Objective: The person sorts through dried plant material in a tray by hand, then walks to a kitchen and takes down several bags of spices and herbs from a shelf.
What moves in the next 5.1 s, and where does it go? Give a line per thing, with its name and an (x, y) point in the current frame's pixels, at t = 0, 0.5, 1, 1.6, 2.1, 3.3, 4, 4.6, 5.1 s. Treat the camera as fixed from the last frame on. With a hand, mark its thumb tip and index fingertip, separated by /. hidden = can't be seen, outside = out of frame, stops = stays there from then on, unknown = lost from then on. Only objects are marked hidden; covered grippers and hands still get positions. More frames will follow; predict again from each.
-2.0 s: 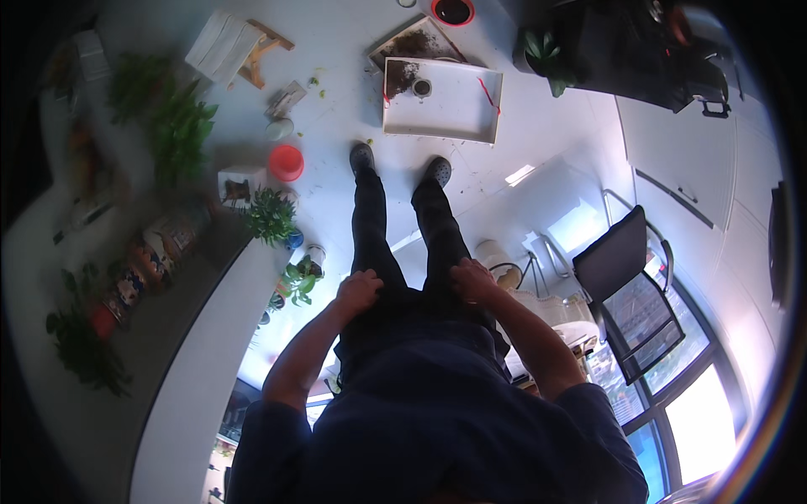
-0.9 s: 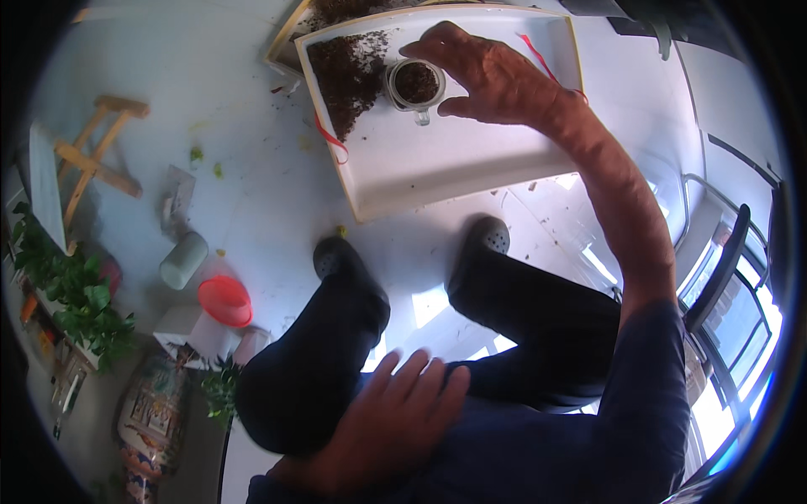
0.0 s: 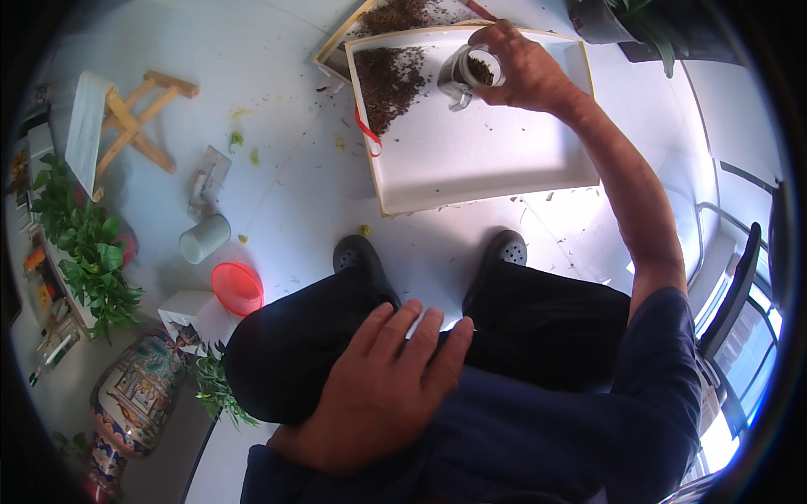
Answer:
glass jar with handle: (469, 73) (440, 81) outside (286, 25) (314, 29) (260, 58) (222, 32) (233, 22) (242, 38)
left hand: (450, 379)/(464, 329) (398, 303)/(370, 226) (309, 159)/(285, 97) (279, 120)/(261, 126) (308, 122)/(280, 137) (254, 166)/(239, 169) (174, 127)/(215, 167) (200, 106)/(221, 147) (204, 127)/(228, 161)
right hand: (482, 87)/(473, 40) (441, 105)/(415, 33) unknown

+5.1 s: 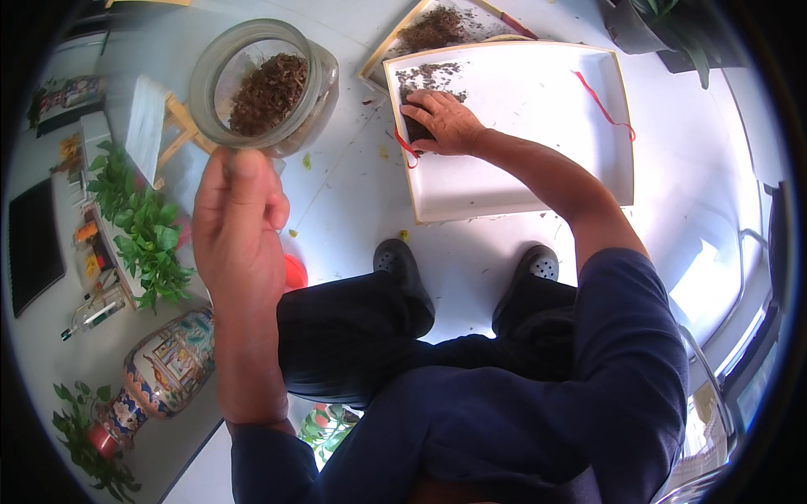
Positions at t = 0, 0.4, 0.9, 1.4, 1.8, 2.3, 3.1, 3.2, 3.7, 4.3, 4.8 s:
glass jar with handle: (264, 89) (273, 98) (298, 106) (365, 94) (428, 104) (440, 96) (463, 90) (458, 88) (450, 85) (273, 92) (266, 94)
left hand: (241, 157)/(260, 181) (250, 159)/(268, 188) (268, 160)/(283, 194) (344, 134)/(347, 160) (416, 130)/(404, 169) (439, 119)/(416, 161) (454, 111)/(436, 149) (450, 109)/(433, 148) (435, 105)/(416, 149) (241, 144)/(254, 182) (231, 142)/(247, 171)
right hand: (417, 142)/(405, 109) (431, 138)/(418, 109) (423, 129)/(420, 115) (473, 40)/(462, 53) outside outside outside/(460, 30) outside/(431, 32) outside (473, 133)/(475, 93) (433, 98)/(432, 71)

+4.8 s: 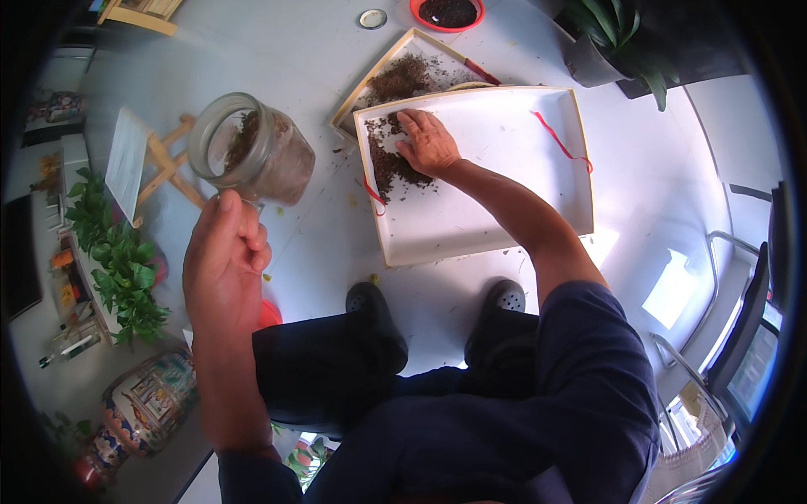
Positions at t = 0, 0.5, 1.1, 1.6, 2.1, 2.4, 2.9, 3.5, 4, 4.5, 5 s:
glass jar with handle: (252, 150) (260, 155) (246, 166) (255, 164) (256, 167) (261, 170) (292, 168) (397, 167) (430, 158) (438, 154) (443, 145)
left hand: (220, 195)/(235, 222) (227, 197)/(241, 232) (216, 215)/(229, 247) (221, 213)/(235, 247) (223, 210)/(238, 243) (229, 213)/(243, 241) (265, 196)/(267, 230) (389, 183)/(373, 222) (423, 171)/(403, 205) (434, 167)/(414, 198) (399, 167)/(379, 202)
right hand: (399, 145)/(399, 118) (380, 145)/(378, 129) (385, 161)/(379, 147) (413, 192)/(403, 144) (381, 179)/(373, 156) (381, 169)/(377, 156) (423, 111)/(422, 118) (398, 33)/(378, 58) (453, 88)/(435, 90) (461, 62)/(440, 95) (532, 23)/(501, 54)

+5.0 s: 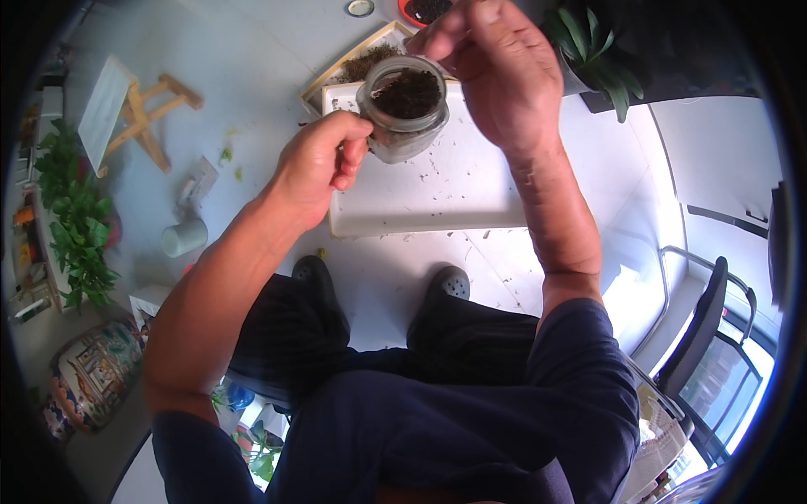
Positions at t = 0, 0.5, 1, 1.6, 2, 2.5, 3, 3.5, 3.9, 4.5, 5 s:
glass jar with handle: (403, 108) (353, 86) (252, 185) (268, 208) (266, 209) (270, 209) (270, 211) (266, 212) (267, 211) (252, 208) (166, 105)
white box tray with red ribbon handles: (431, 161) (431, 161) (431, 162) (438, 156) (439, 151) (455, 135) (456, 150) (445, 159) (444, 156) (449, 166) (447, 164)
left hand: (360, 124)/(338, 153) (291, 109)/(281, 146) (232, 200)/(235, 216) (258, 226)/(262, 230) (260, 229)/(267, 230) (264, 231)/(267, 230) (269, 231)/(269, 231) (270, 230)/(270, 231) (269, 230)/(270, 230) (247, 233)/(251, 233) (129, 167)/(150, 167)
right hand: (492, 8)/(463, 28) (471, 20)/(461, 30) (533, 160)/(540, 155) (545, 201)/(537, 189) (570, 193)/(558, 177) (597, 171)/(585, 154) (581, 196)/(571, 175) (581, 194)/(567, 196) (574, 206)/(560, 204) (542, 204)/(541, 195) (448, 133)/(453, 130)

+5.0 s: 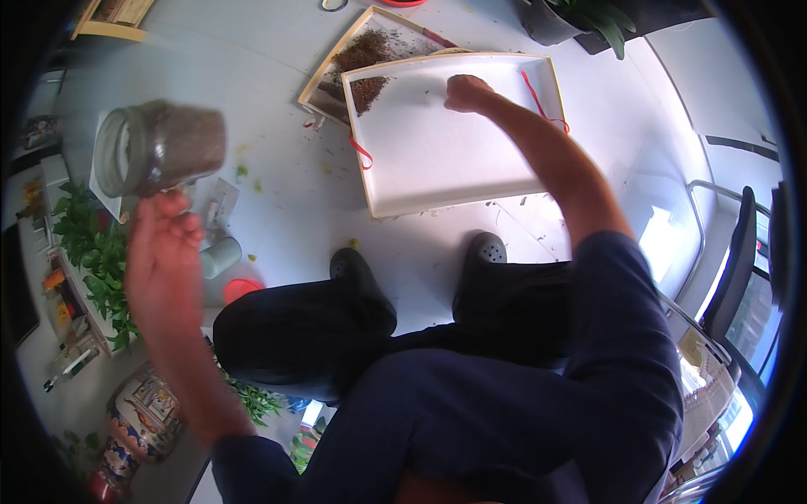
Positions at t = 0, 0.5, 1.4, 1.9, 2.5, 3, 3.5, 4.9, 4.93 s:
glass jar with handle: (161, 149) (234, 136) (242, 121) (258, 119) (260, 122) (259, 124) (285, 116) (403, 102) (402, 103)
left hand: (143, 213)/(163, 208) (203, 189)/(222, 193) (216, 158)/(229, 168) (228, 154)/(240, 167) (229, 156)/(241, 168) (230, 158)/(242, 171) (259, 143)/(266, 159) (410, 112)/(408, 126) (410, 112)/(408, 127)
right hand: (449, 101)/(453, 96) (391, 100)/(387, 83) (357, 107)/(352, 87) (355, 110)/(350, 88) (356, 107)/(352, 92) (354, 115)/(351, 99) (355, 102)/(359, 100) (420, 66)/(416, 61) (421, 67)/(417, 62)

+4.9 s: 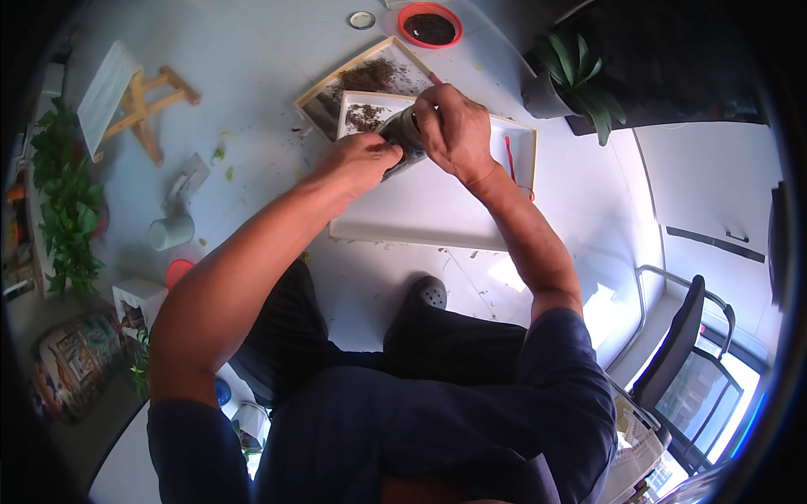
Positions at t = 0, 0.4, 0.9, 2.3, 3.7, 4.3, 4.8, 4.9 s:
glass jar with handle: (401, 137) (402, 129) (377, 121) (275, 176) (265, 192) stops
white box tray with red ribbon handles: (436, 173) (436, 173) (436, 173) (435, 173) (438, 175) (444, 182) (499, 164) (514, 153)
left hand: (405, 148)/(398, 160) (401, 141)/(392, 156) (344, 132)/(340, 147) (268, 192)/(273, 199) (289, 208)/(292, 216) (352, 164)/(353, 170) (389, 200)/(392, 173) (392, 206)/(399, 177)
right hand: (430, 111)/(428, 106) (435, 112)/(423, 109) (456, 143)/(458, 142) (484, 249)/(485, 245) (493, 250)/(498, 247) (514, 230)/(518, 229) (606, 230)/(614, 221) (660, 238)/(682, 229)

